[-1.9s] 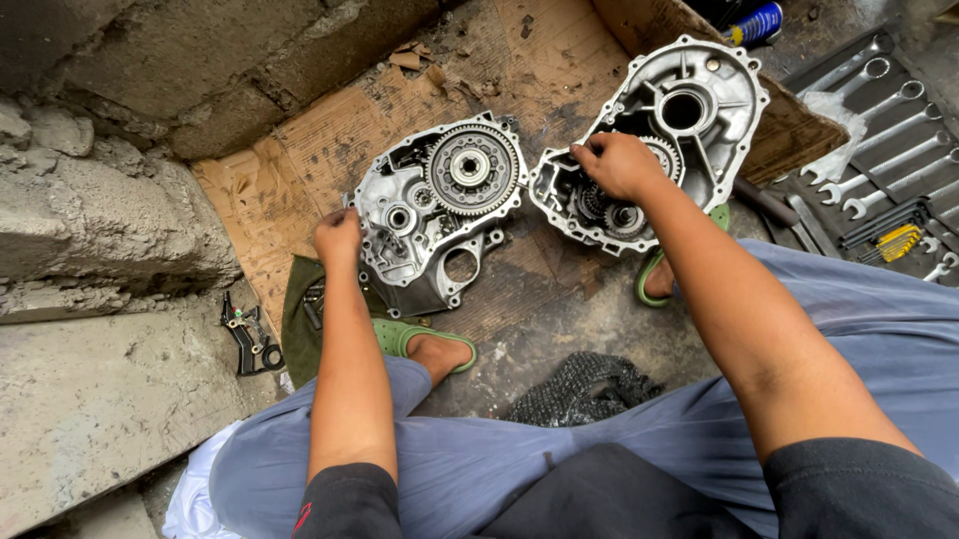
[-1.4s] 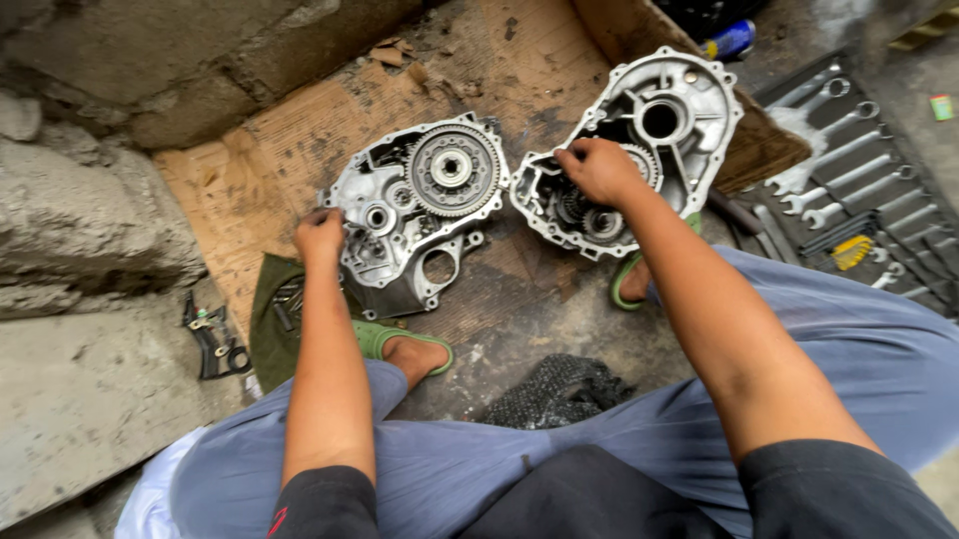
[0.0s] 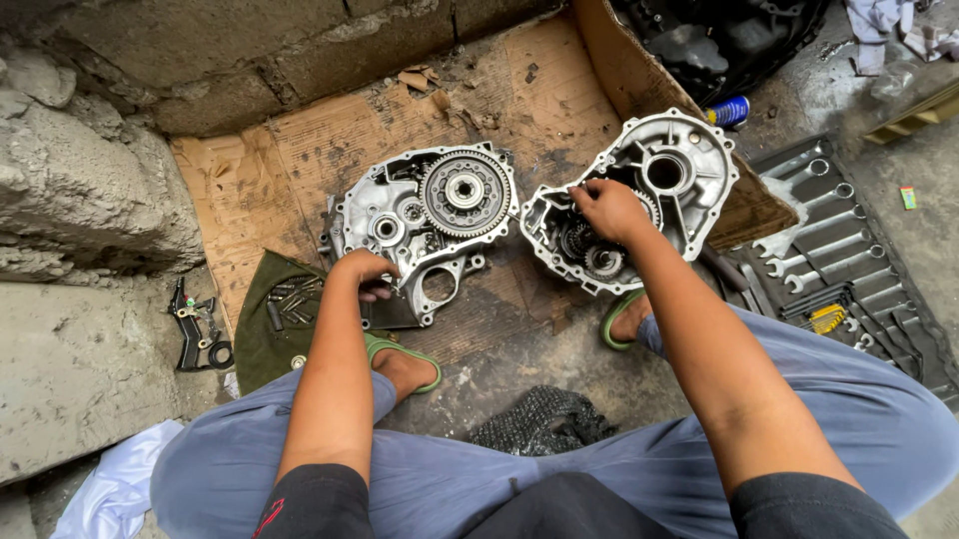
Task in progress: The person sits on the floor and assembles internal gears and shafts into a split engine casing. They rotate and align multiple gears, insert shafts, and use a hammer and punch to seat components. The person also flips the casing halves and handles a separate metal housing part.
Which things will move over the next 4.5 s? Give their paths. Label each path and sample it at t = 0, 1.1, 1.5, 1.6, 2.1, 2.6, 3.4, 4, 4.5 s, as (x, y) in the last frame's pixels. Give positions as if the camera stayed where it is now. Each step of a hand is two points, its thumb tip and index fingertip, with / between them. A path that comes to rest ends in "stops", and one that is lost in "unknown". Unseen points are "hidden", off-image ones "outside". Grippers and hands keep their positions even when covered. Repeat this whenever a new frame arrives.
left hand: (406, 274)/(394, 281) (374, 214)/(349, 216) (365, 208)/(347, 211) (362, 209)/(350, 215) (366, 209)/(351, 218) (379, 205)/(350, 208) (381, 212)/(350, 211) (418, 187)/(380, 173) (567, 184)/(543, 176)
right hand: (569, 190)/(581, 196) (568, 193)/(578, 197) (567, 194)/(576, 197) (568, 195)/(576, 200) (567, 194)/(577, 200) (567, 192)/(579, 196) (568, 193)/(578, 202) (658, 150)/(652, 152) (716, 212)/(721, 223)

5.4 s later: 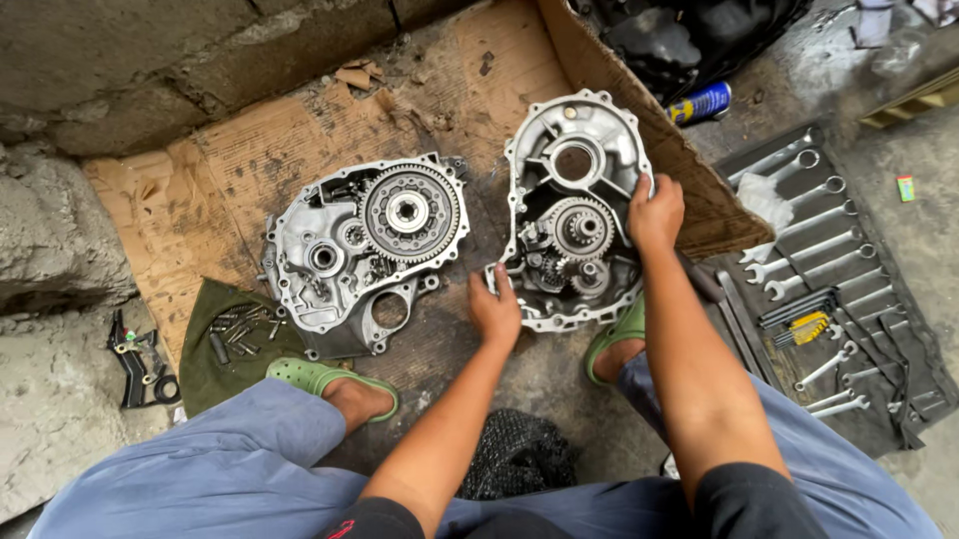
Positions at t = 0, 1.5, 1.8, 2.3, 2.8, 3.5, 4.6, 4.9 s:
deep aluminium casing half with gear shafts: (577, 213) (566, 187) (565, 190) (577, 182) (572, 178) (584, 176) (552, 143) (565, 129)
left hand: (502, 256)/(487, 262) (527, 240)/(504, 251) (537, 245)/(509, 252) (529, 227)/(503, 230) (528, 222)/(507, 228) (512, 112)/(508, 121) (493, 48)/(475, 67) (508, 36)/(505, 52)
right hand: (643, 160)/(652, 165) (663, 171)/(646, 190) (664, 169)/(656, 191) (672, 194)/(662, 208) (648, 195)/(659, 200) (667, 192)/(683, 200) (635, 175)/(650, 181) (641, 166)/(661, 173)

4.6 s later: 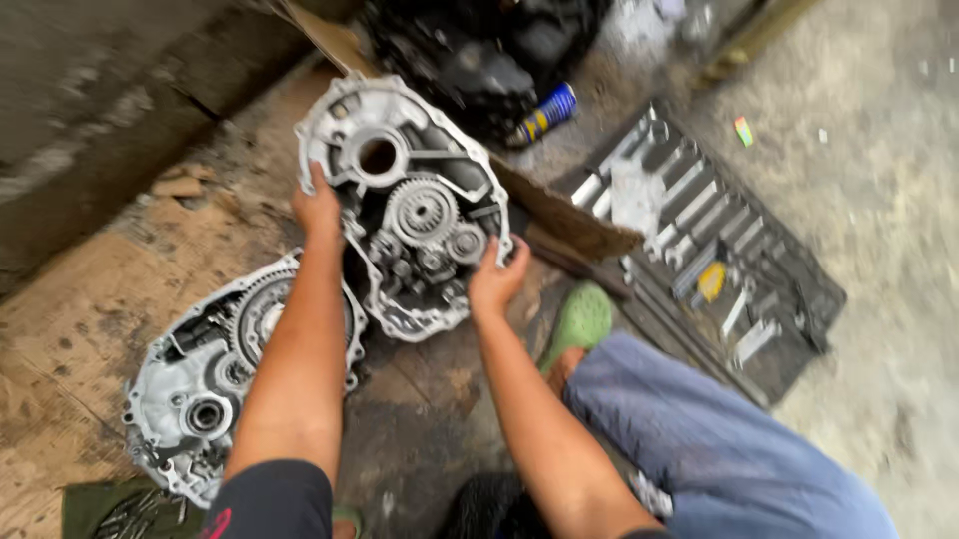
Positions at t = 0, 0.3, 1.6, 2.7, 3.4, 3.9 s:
deep aluminium casing half with gear shafts: (408, 204) (415, 186) (416, 172) (408, 171) stops
aluminium casing half with large ring gear: (240, 374) (240, 374) (240, 374) (241, 365) (266, 360) (312, 380)
olive green cloth with bolts: (127, 512) (127, 512) (127, 512) (127, 512) (127, 512) outside
left hand: (307, 127)/(299, 146) (318, 112)/(324, 125) (343, 93)/(332, 119) outside outside outside/(32, 533)
right hand: (498, 213)/(515, 213) (501, 202)/(522, 201) (498, 193)/(518, 191) (284, 483)/(296, 439) (309, 472)/(319, 415) (389, 471)/(393, 408)

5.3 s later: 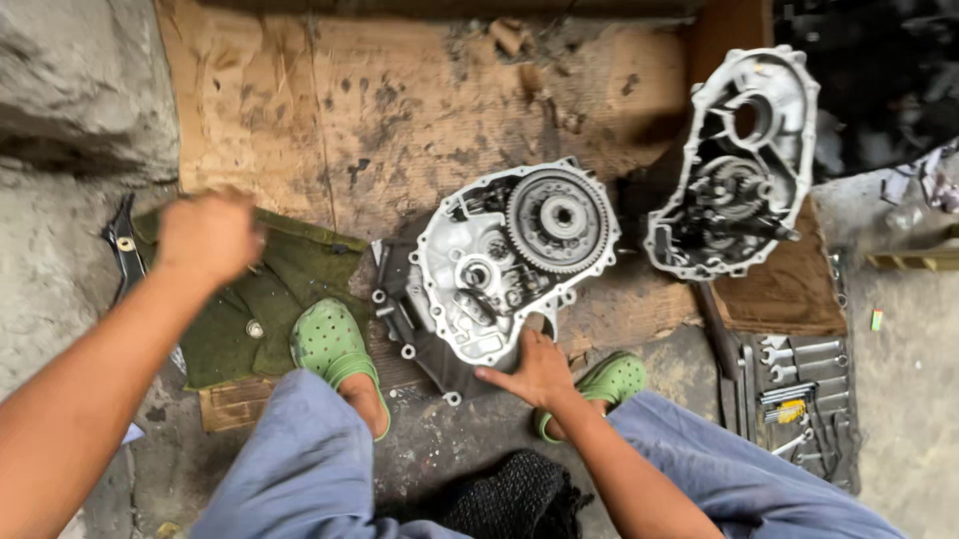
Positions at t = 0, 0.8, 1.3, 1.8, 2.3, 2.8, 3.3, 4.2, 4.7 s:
aluminium casing half with large ring gear: (498, 273) (547, 377) (557, 366) (550, 335) (532, 295) (531, 317) (519, 295) (547, 305) (544, 282)
olive green cloth with bolts: (252, 292) (251, 273) stops
small metal ring: hidden hidden hidden hidden hidden hidden (432, 268) (412, 260) hidden
left hand: (258, 231)/(244, 210) (535, 451)/(539, 384) (529, 398)/(537, 333) (504, 329)/(503, 275) (480, 252)/(452, 225) (481, 302)/(445, 284) (482, 290)/(439, 278) (407, 266)/(411, 248) (409, 216)/(405, 213)
right hand: (479, 374)/(526, 337) (504, 416)/(546, 379) (509, 371)/(552, 354) (496, 310)/(524, 318) (509, 280)/(522, 282) (528, 313)/(533, 320) (528, 265)/(529, 269) (556, 317)/(570, 318) (559, 337)/(573, 334)

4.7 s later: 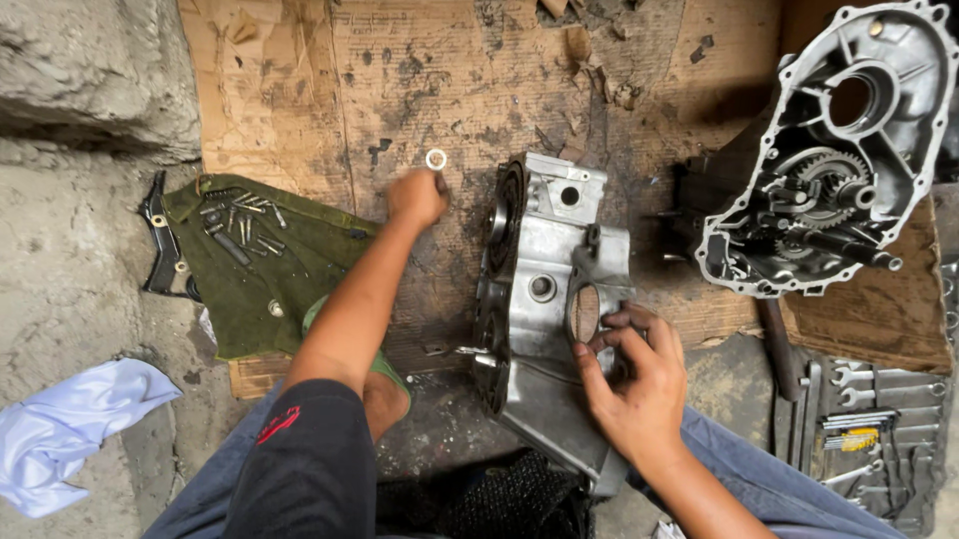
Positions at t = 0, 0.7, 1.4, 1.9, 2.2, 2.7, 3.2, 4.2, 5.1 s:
aluminium casing half with large ring gear: (554, 307) (556, 308) (542, 279) (555, 272) (560, 286) (501, 249) (458, 223) (444, 256) (535, 302)
black rubber mallet: (775, 329) (775, 329) (775, 329) (775, 329) (775, 329) (747, 285) (712, 398) stops
long steel pry bar: (797, 428) (797, 428) (797, 428) (797, 428) (797, 428) (797, 428) (797, 428) (797, 428) (817, 475)
left hand: (444, 193)/(440, 189) (435, 173)/(426, 165) (280, 214)/(258, 220) (604, 330)/(568, 276) (594, 393)/(576, 322) unknown
right hand: (584, 350)/(599, 349) (586, 351)/(597, 351) (582, 290)/(605, 281) outside (885, 348)/(884, 346) (724, 318)/(742, 311) (749, 444)/(762, 445) (775, 427)/(800, 437) (754, 418)/(773, 435)

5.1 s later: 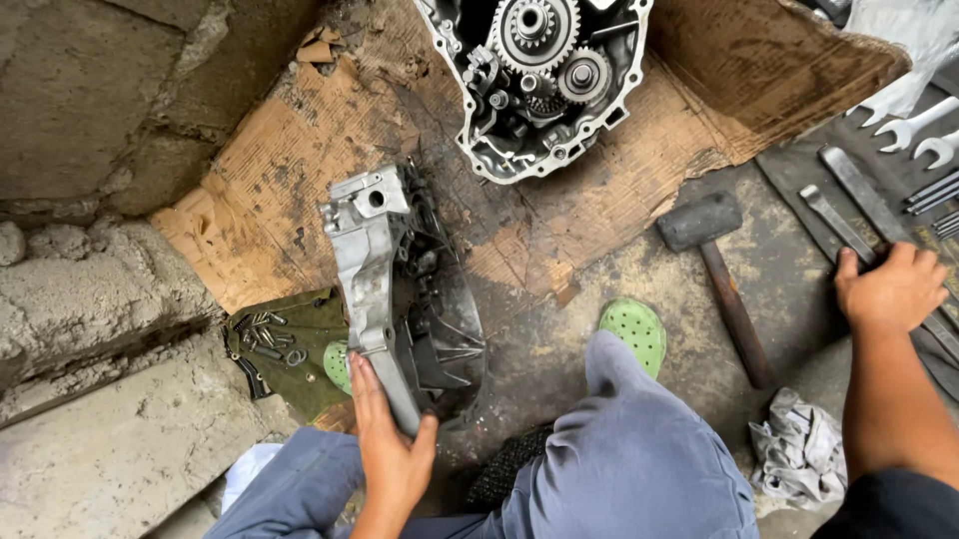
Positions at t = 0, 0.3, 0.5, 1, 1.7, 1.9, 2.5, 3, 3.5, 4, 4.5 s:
black rubber mallet: (715, 264) (715, 264) (715, 264) (715, 264) (715, 264) (715, 264) (715, 264) (713, 261) outside (853, 370) (834, 364)
long steel pry bar: (892, 287) (891, 300) (921, 319) (881, 273) (606, 272) (607, 273) (599, 265) (596, 277) (587, 264) (582, 255) (560, 277)
left hand: (425, 414)/(358, 357) (386, 441)/(334, 379) (380, 446)/(333, 383) (508, 319)/(496, 283) (566, 273)/(540, 278) (562, 274)/(539, 279) (601, 279)/(591, 259) (634, 300)/(592, 273) (628, 281)/(581, 274) (588, 267)/(577, 260) (571, 278)/(560, 273)
right hand: (842, 248)/(889, 253) (856, 264)/(891, 267) (921, 278)/(924, 282) outside (683, 256)/(658, 281) (683, 252)/(659, 280) (666, 231)/(644, 255) (712, 300)/(746, 274) outside/(950, 426) (831, 405)/(809, 401) (810, 413)/(804, 415)

